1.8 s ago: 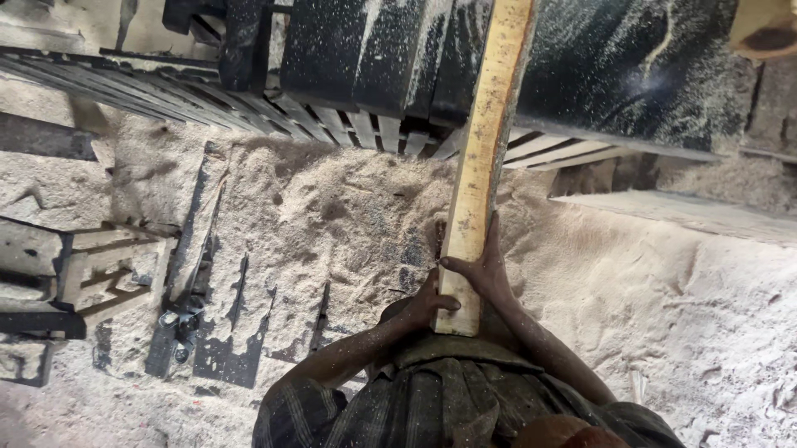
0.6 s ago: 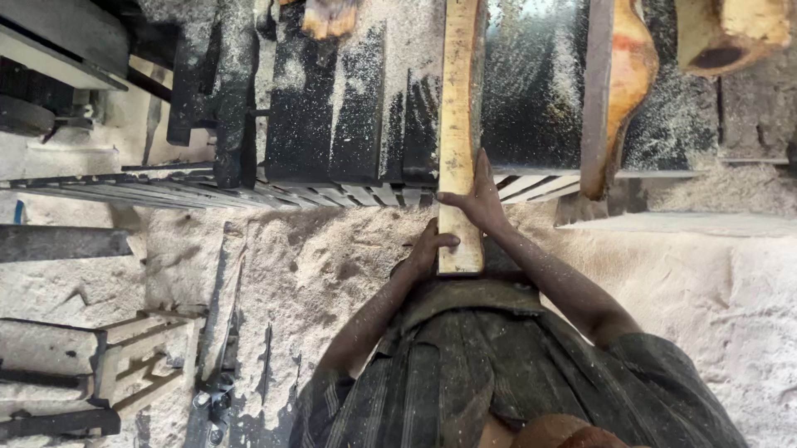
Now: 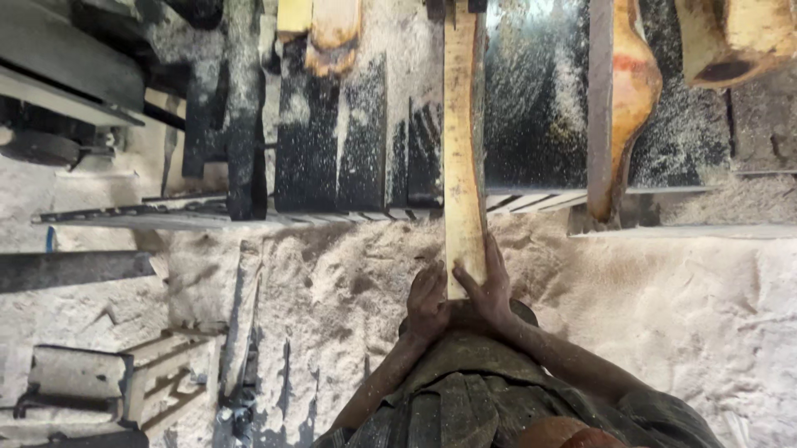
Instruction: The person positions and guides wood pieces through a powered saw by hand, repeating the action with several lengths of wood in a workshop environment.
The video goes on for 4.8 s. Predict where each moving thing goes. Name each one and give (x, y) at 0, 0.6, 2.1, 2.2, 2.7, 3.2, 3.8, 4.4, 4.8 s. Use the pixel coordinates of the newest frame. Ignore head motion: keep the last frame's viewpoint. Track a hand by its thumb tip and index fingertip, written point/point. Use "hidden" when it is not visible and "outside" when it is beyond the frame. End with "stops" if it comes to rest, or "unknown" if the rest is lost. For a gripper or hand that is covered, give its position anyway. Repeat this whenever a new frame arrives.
long pale yellow plank with bark edge: (463, 137) (468, 112) hidden hidden hidden hidden hidden hidden (539, 242)
knobby wood slab with red mark: (620, 100) (620, 100) (543, 218) (530, 246) (484, 349) (481, 322) (502, 349) (496, 332) (476, 303)
left hand: (450, 295)/(443, 270) (457, 259)/(444, 235) (528, 291)/(510, 251) (523, 341)/(500, 285) outside/(472, 443) outside/(473, 416) outside/(476, 433) outside/(467, 407) (478, 432)/(459, 363)
right hand: (458, 270)/(490, 236) (454, 230)/(484, 197) (521, 245)/(560, 201) (496, 294)/(550, 256) outside/(501, 401) (462, 421)/(496, 372) (471, 446)/(507, 395) (468, 421)/(505, 371) (456, 374)/(489, 329)

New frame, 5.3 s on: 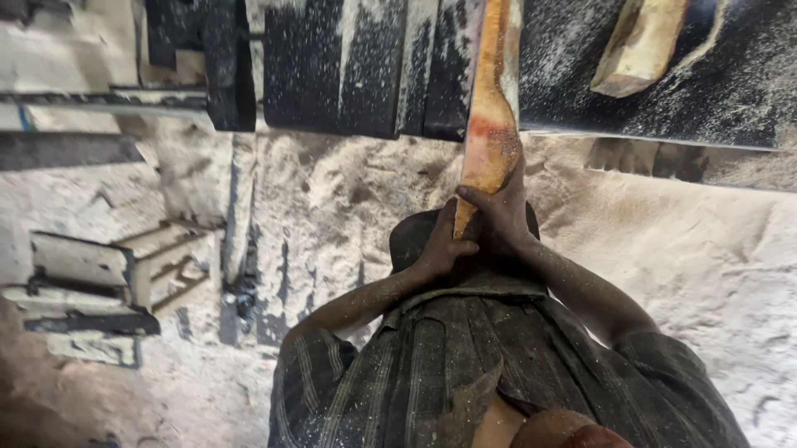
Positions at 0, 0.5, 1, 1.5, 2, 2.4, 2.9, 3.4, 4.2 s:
long pale yellow plank with bark edge: (643, 44) (643, 44) (643, 44) outside (546, 88) (479, 138) (482, 113) (490, 55) outside
knobby wood slab with red mark: (493, 106) outside outside outside hidden hidden hidden outside outside
left hand: (475, 251)/(470, 196) (489, 174)/(456, 106) (493, 72)/outside outside (504, 231)/(489, 184) (469, 321)/(458, 270) (466, 318)/(457, 265) (469, 276)/(465, 224) (470, 193)/(463, 148)
right hand: (461, 191)/(512, 136) (468, 109)/(526, 56) outside outside (482, 186)/(535, 148) (444, 262)/(497, 202) (445, 250)/(498, 190) (451, 206)/(504, 147) (448, 118)/(507, 54)

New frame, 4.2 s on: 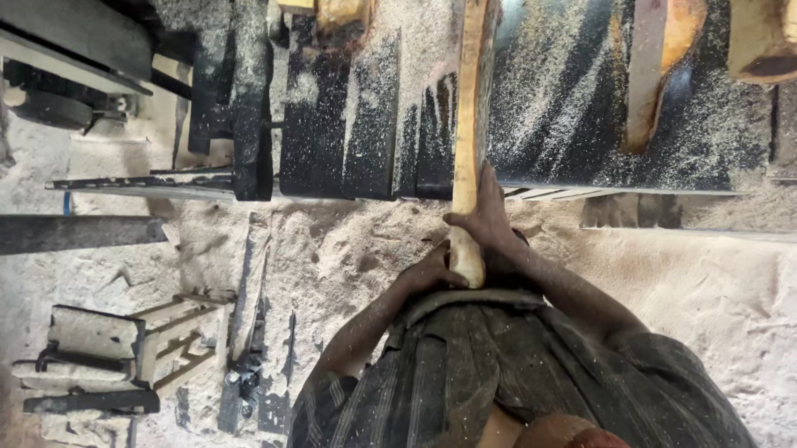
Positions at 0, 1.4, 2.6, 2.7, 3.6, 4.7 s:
long pale yellow plank with bark edge: (471, 131) (478, 105) (469, 63) (466, 54) hidden (607, 33)
knobby wood slab with red mark: (660, 62) (660, 62) (630, 62) (621, 64) (460, 259) (450, 152)
left hand: (469, 285)/(461, 239) (464, 233)/(448, 180) (470, 93)/(438, 54) (484, 115)/(446, 77) (465, 389)/(470, 381) (460, 326)/(444, 270)
right hand: (443, 218)/(493, 161) (468, 206)/(493, 175) (620, 72)/(635, 55) (610, 82)/(622, 69) (456, 372)/(494, 313) (462, 310)/(479, 243)

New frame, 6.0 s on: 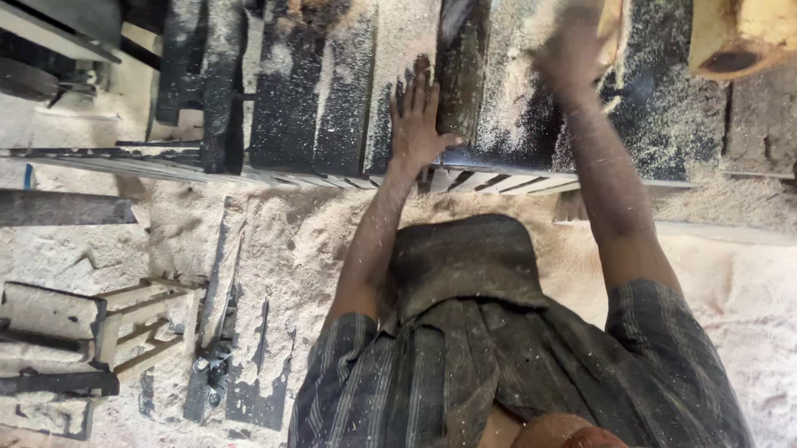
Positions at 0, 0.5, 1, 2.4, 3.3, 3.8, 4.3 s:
long pale yellow plank with bark edge: (606, 31) (541, 107) (453, 240) (441, 158) (431, 86) (422, 52) (433, 57)
knobby wood slab with red mark: (463, 62) hidden hidden (600, 100) stops
left hand: (464, 148)/(436, 84) (480, 196)/(446, 148) (458, 335)/(451, 311) (445, 294)/(448, 256) (459, 225)/(418, 164) (460, 185)/(420, 119) (470, 169)/(426, 102)
right hand: (525, 55)/(566, 11) (527, 137)/(563, 108) (443, 340)/(473, 291) (419, 261)/(463, 208) (438, 224)/(450, 155) (436, 175)/(452, 110) (447, 155)/(455, 93)

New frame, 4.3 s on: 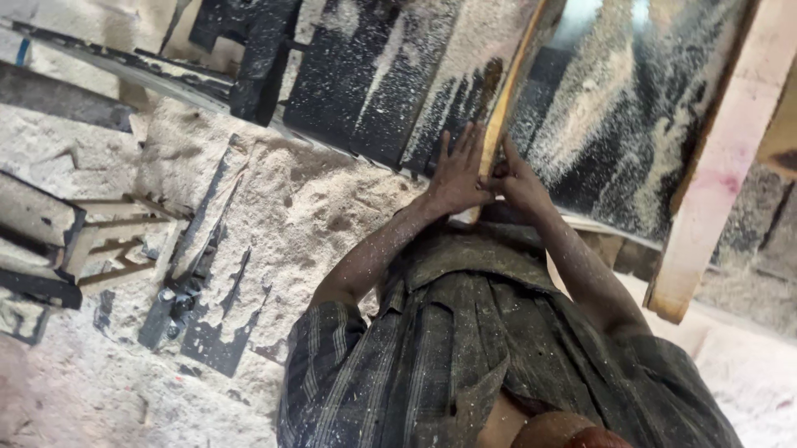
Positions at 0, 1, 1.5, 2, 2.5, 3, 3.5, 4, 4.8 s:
long pale yellow plank with bark edge: (511, 90) (506, 42) hidden hidden hidden hidden hidden hidden hidden
knobby wood slab with red mark: (722, 162) (694, 93) (553, 153) (461, 253) (441, 246) (446, 216) (449, 195) (464, 177) (521, 105)
left hand: (500, 203)/(479, 130) (513, 73)/(489, 29) (508, 234)/(503, 229) (423, 332)/(426, 344) (417, 345)/(421, 316) (417, 351)/(421, 307) (420, 344)/(424, 294) (418, 329)/(423, 280) (452, 257)/(444, 201)
right hand: (486, 183)/(507, 130) (634, 175)/(719, 152) (500, 207)/(564, 187) (441, 310)/(475, 276) (419, 290)/(464, 256) (420, 275)/(463, 239) (423, 266)/(469, 233) (426, 245)/(473, 215) (458, 213)/(494, 171)

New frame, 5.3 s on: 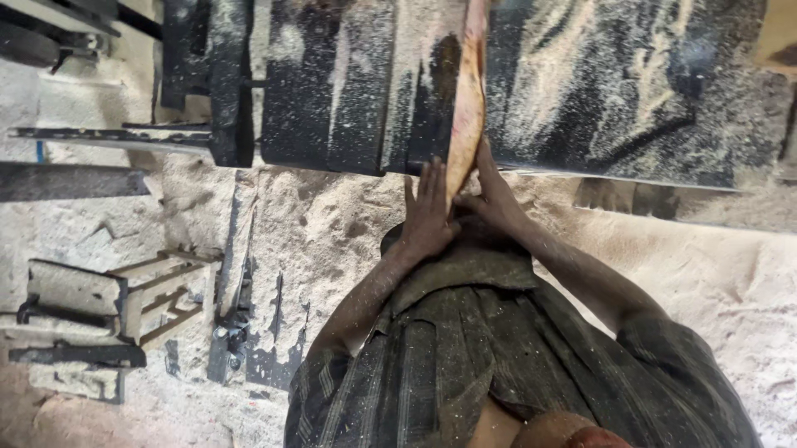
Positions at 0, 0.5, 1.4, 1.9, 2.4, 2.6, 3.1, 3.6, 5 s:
knobby wood slab with red mark: (468, 106) (469, 63) hidden hidden hidden hidden hidden hidden hidden
thick orange-yellow log: (777, 37) outside (607, 130) (468, 235) (437, 221) (472, 178) (588, 135) (584, 151) (432, 194)
left hand: (455, 222)/(439, 165) (467, 152)/(436, 109) (510, 147)/(489, 115) (450, 307)/(450, 276) (427, 296)/(428, 266) (464, 239)/(457, 212) (518, 81)/(503, 61) unknown
right hand: (454, 198)/(486, 135) (599, 32)/outside (563, 146)/(629, 99) (462, 321)/(503, 275) (439, 307)/(477, 265) (479, 251)/(511, 217) (614, 152)/(646, 124) (595, 102)/(628, 73) (423, 257)/(468, 201)

